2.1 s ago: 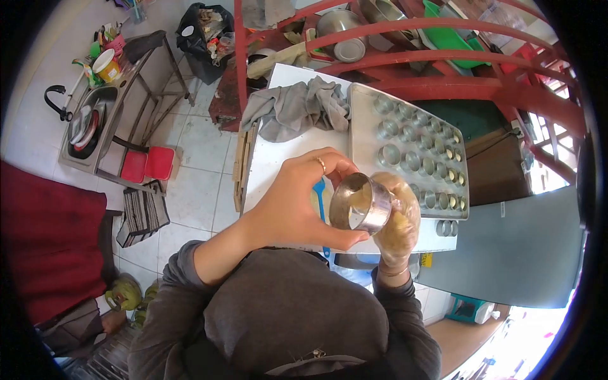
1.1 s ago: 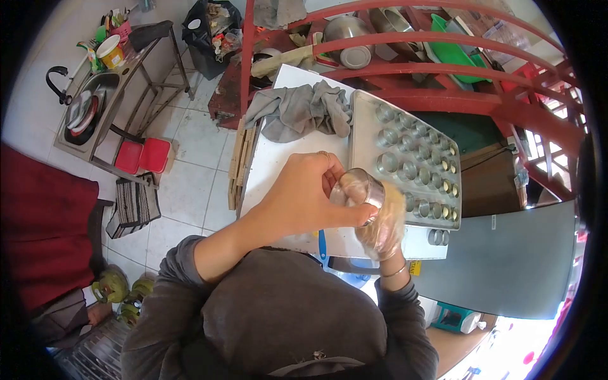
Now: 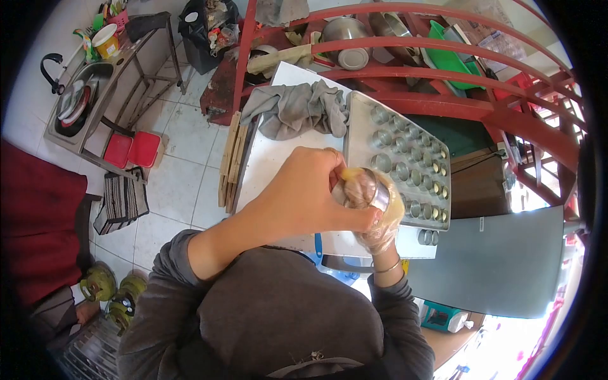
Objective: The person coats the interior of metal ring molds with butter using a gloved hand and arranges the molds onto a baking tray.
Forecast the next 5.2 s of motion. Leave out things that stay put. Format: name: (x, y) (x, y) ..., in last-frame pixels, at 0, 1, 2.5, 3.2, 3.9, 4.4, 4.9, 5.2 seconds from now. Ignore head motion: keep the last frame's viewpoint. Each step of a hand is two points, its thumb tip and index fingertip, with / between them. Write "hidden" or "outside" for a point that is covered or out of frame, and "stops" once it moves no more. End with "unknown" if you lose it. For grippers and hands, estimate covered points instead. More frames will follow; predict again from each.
metal ring mold: (364, 191) (320, 219) (378, 199) (361, 192) stops
metal ring mold: (425, 237) (425, 237) (425, 237) (422, 247) (302, 265) (281, 233) (270, 226) (318, 200)
left hand: (363, 219)/(338, 186) (341, 235)/(353, 196) (417, 225)/(433, 199) (420, 256)/(433, 243) (308, 273)/(306, 234) (285, 242)/(279, 185) (272, 232)/(270, 192) (312, 224)/(320, 176)
right hand: (346, 195)/(359, 173) (386, 220)/(339, 221) (456, 269)/(442, 258) (444, 305)/(430, 298) (395, 225)/(391, 219) (287, 192)/(285, 189) (302, 202)/(300, 188) (342, 206)/(342, 199)

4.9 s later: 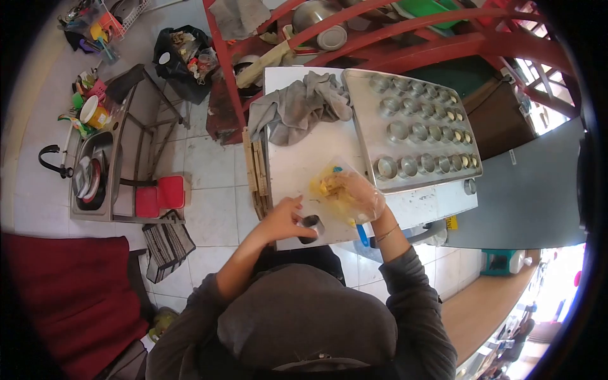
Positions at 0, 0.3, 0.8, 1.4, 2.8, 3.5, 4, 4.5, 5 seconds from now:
metal ring mold: (310, 228) (344, 194) (391, 181) (390, 186) (366, 165) (352, 183) (347, 198) (338, 193) (351, 212)
left hand: (313, 234)/(300, 196) (345, 220)/(337, 173) (392, 204)/(395, 160) (376, 208)/(398, 161) (370, 184)/(353, 154) (352, 204)/(339, 175) (334, 218)/(343, 171) (322, 221)/(334, 167) (338, 232)/(356, 186)
right hand: (332, 197)/(325, 185) (368, 192)/(366, 186) (386, 184)/(393, 168) (391, 200)/(388, 190) (381, 195)/(370, 189) (342, 200)/(352, 175) (342, 209)/(355, 183) (341, 216)/(349, 184) (366, 239)/(358, 208)

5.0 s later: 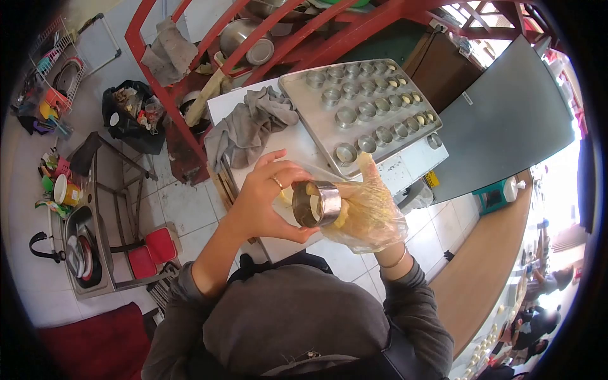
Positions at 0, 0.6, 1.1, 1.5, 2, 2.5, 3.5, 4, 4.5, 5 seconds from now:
metal ring mold: (316, 203) (333, 214) (353, 196) (370, 171) (366, 182) (362, 177) (323, 125) stops
metal ring mold: (434, 141) (434, 141) (434, 141) (434, 141) (434, 141) (434, 141) (434, 141) (434, 141) (431, 164) (409, 173)
left hand: (311, 225)/(310, 179) (328, 236)/(333, 188) (351, 217)/(353, 171) (371, 188)/(374, 148) (365, 200)/(372, 154) (356, 193)/(368, 154) (325, 136)/(325, 110) (439, 134)/(439, 127) (433, 163)/(428, 165) (406, 163)/(400, 163)
right hand: (337, 222)/(321, 198) (355, 228)/(340, 204) (395, 181)/(378, 192) (401, 159)/(376, 179) (393, 189)/(387, 176) (394, 196)/(384, 193) (455, 159)/(434, 168) (474, 168)/(457, 172) (478, 186)/(460, 188) (470, 161)/(447, 170)

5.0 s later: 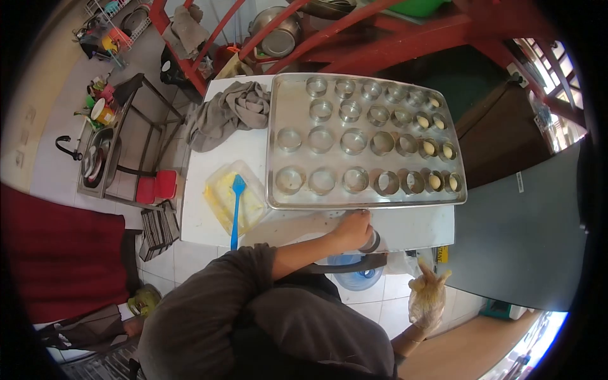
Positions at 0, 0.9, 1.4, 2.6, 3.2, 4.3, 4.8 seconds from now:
metal ring mold: (369, 239) (362, 234) hidden (199, 238) (146, 218) (123, 228) (131, 228)
left hand: (370, 226)/(365, 222) (291, 158)/(295, 120) (360, 254)/(375, 232) (203, 249)/(213, 209) (159, 237)/(157, 198) (144, 242)/(131, 211) (150, 246)/(143, 210)
right hand: (452, 274)/(419, 263) (445, 271)/(417, 261) (441, 266)/(418, 261) (221, 207)/(223, 201) (173, 232)/(178, 220) (204, 235)/(194, 223) (164, 258)/(168, 239)

